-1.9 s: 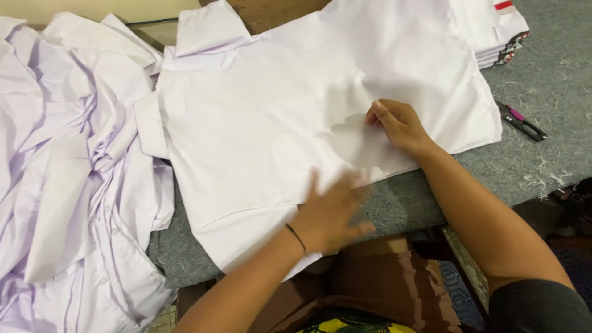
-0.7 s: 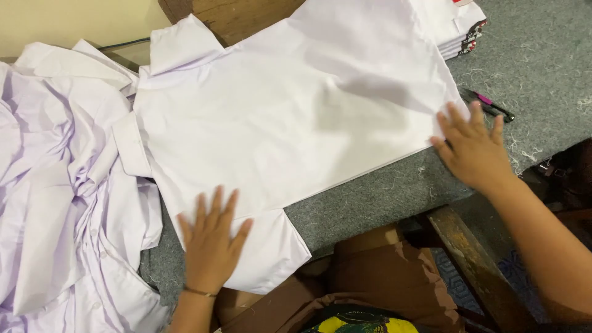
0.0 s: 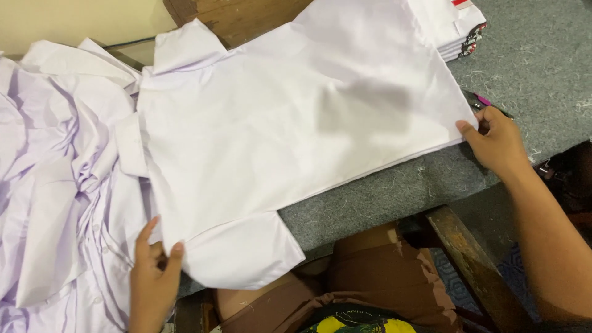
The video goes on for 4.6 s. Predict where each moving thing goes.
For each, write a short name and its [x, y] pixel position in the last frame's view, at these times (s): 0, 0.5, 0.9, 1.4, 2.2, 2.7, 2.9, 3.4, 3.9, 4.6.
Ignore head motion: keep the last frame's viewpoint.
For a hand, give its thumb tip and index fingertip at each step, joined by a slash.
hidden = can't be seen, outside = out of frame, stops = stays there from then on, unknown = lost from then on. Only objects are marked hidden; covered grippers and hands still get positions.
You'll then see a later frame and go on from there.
white short-sleeved shirt: [294, 128] [284, 143] [282, 145] [282, 145] [285, 147] [291, 165] stops
left hand: [181, 244]/[156, 218] [173, 273]/[141, 235] [234, 215]/[220, 187] [241, 212]/[226, 183] [168, 256]/[148, 236] [171, 295]/[132, 261] [174, 290]/[117, 261] [235, 188]/[214, 169] [225, 193]/[204, 175] [165, 265]/[146, 250]
right hand: [462, 123]/[476, 131] [467, 146]/[467, 130] [290, 196]/[282, 171] [401, 148]/[406, 117] [452, 142]/[474, 153] [469, 173]/[500, 188] [467, 163]/[484, 168] [278, 180]/[275, 147] [385, 126]/[390, 100] [447, 139]/[466, 144]

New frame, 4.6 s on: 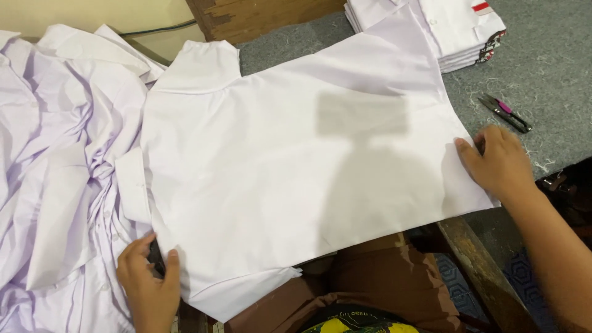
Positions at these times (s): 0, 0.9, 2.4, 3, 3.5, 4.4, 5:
white short-sleeved shirt: [303, 162] [319, 207] [310, 192] [310, 192] [308, 194] [309, 208] [315, 206]
left hand: [173, 253]/[155, 236] [181, 325]/[156, 308] [232, 157]/[219, 143] [175, 271]/[151, 258] [165, 289]/[159, 269] [229, 215]/[214, 184] [229, 170]/[211, 153]
right hand: [460, 141]/[479, 147] [489, 208]/[508, 221] [391, 109]/[389, 102] [453, 132]/[469, 141] [467, 136]/[489, 155] [353, 169]/[348, 139] [411, 105]/[417, 83]

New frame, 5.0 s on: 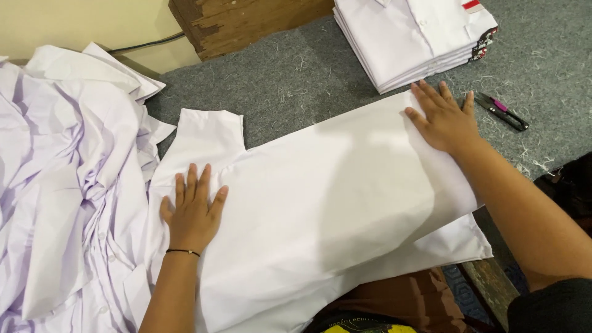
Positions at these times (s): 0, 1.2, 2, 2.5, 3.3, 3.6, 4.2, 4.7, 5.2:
white short-sleeved shirt: [314, 217] [317, 210] [318, 186] [319, 209] [323, 219] [318, 219] stops
left hand: [225, 186]/[206, 169] [170, 173]/[159, 161] [149, 132]/[145, 123] [155, 211]/[153, 199] [185, 253]/[159, 232] [260, 223]/[249, 198] [248, 203]/[240, 181] [249, 206]/[238, 183] [250, 209]/[242, 182]
right hand: [406, 109]/[412, 87] [416, 96]/[416, 87] [424, 55]/[420, 56] [460, 101]/[454, 99] [454, 158]/[453, 153] [338, 199]/[331, 183] [339, 185]/[340, 151] [354, 154]/[361, 126] [310, 187]/[305, 156]

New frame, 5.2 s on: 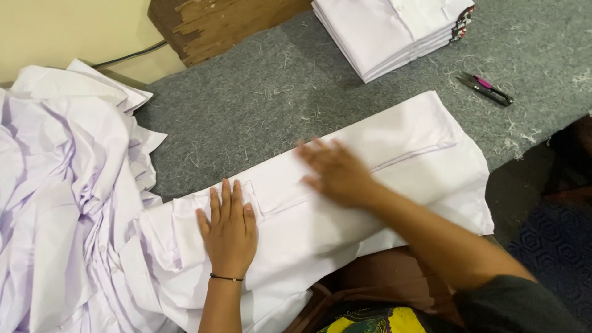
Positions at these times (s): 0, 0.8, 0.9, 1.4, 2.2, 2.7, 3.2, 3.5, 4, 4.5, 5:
white short-sleeved shirt: [316, 211] [316, 211] [316, 211] [316, 211] [310, 219] [309, 216] [317, 215] [312, 217] [310, 221] stops
left hand: [247, 208]/[237, 182] [248, 209]/[238, 184] [248, 209]/[239, 184] [247, 208]/[237, 184] [248, 224]/[186, 192] [230, 225]/[161, 195] [174, 222]/[160, 203] [171, 222]/[160, 201] [176, 221]/[160, 199] [175, 247]/[116, 220] [162, 282]/[173, 274]
right hand: [305, 181]/[297, 151] [305, 184]/[297, 153] [317, 180]/[308, 150] [424, 106]/[436, 78] [245, 165]/[231, 148] [219, 183]/[199, 170] [225, 184]/[200, 173] [203, 246]/[183, 238] [263, 171]/[252, 154] [255, 225]/[245, 202] [264, 255]/[279, 256]

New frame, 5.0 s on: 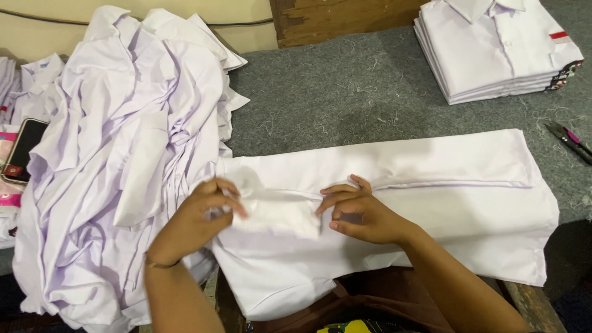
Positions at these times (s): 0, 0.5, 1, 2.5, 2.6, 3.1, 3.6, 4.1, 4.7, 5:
white short-sleeved shirt: [372, 211] [366, 215] [368, 213] [379, 194] [380, 194] [379, 193] [376, 190] [371, 189] [380, 187] [384, 187]
left hand: [233, 218]/[244, 215] [257, 198]/[264, 174] [274, 223]/[266, 178] [265, 146]/[268, 119] [307, 153]/[308, 124] [329, 175]/[317, 152] [243, 216]/[268, 189] [261, 241]/[278, 217] [236, 142]/[216, 130] [226, 139]/[221, 129]
right hand: [329, 224]/[340, 231] [297, 190]/[281, 178] [348, 145]/[338, 129] [467, 119]/[467, 100] [403, 131]/[396, 116] [408, 126]/[412, 101] [329, 202]/[312, 194] [332, 218]/[310, 203] [338, 214]/[325, 205] [339, 213]/[327, 206]

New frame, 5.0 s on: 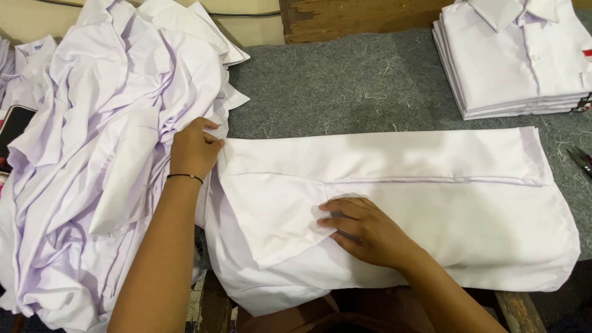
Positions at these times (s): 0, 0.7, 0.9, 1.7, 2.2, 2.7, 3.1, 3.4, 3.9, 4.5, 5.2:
white short-sleeved shirt: [384, 211] [389, 211] [381, 213] [381, 213] [381, 213] [381, 213] [381, 213] [381, 213] [381, 213] [379, 210] [372, 200]
left hand: [220, 142]/[214, 131] [239, 140]/[243, 124] [294, 168]/[282, 151] unknown
right hand: [333, 234]/[321, 226] [401, 183]/[401, 151] [409, 166]/[409, 143] [316, 180]/[320, 145] [483, 154]/[498, 132] [395, 163]/[395, 139] [421, 169]/[426, 141] [526, 156]/[535, 133] [363, 211]/[349, 198] [318, 177]/[334, 189] [329, 161]/[323, 143]

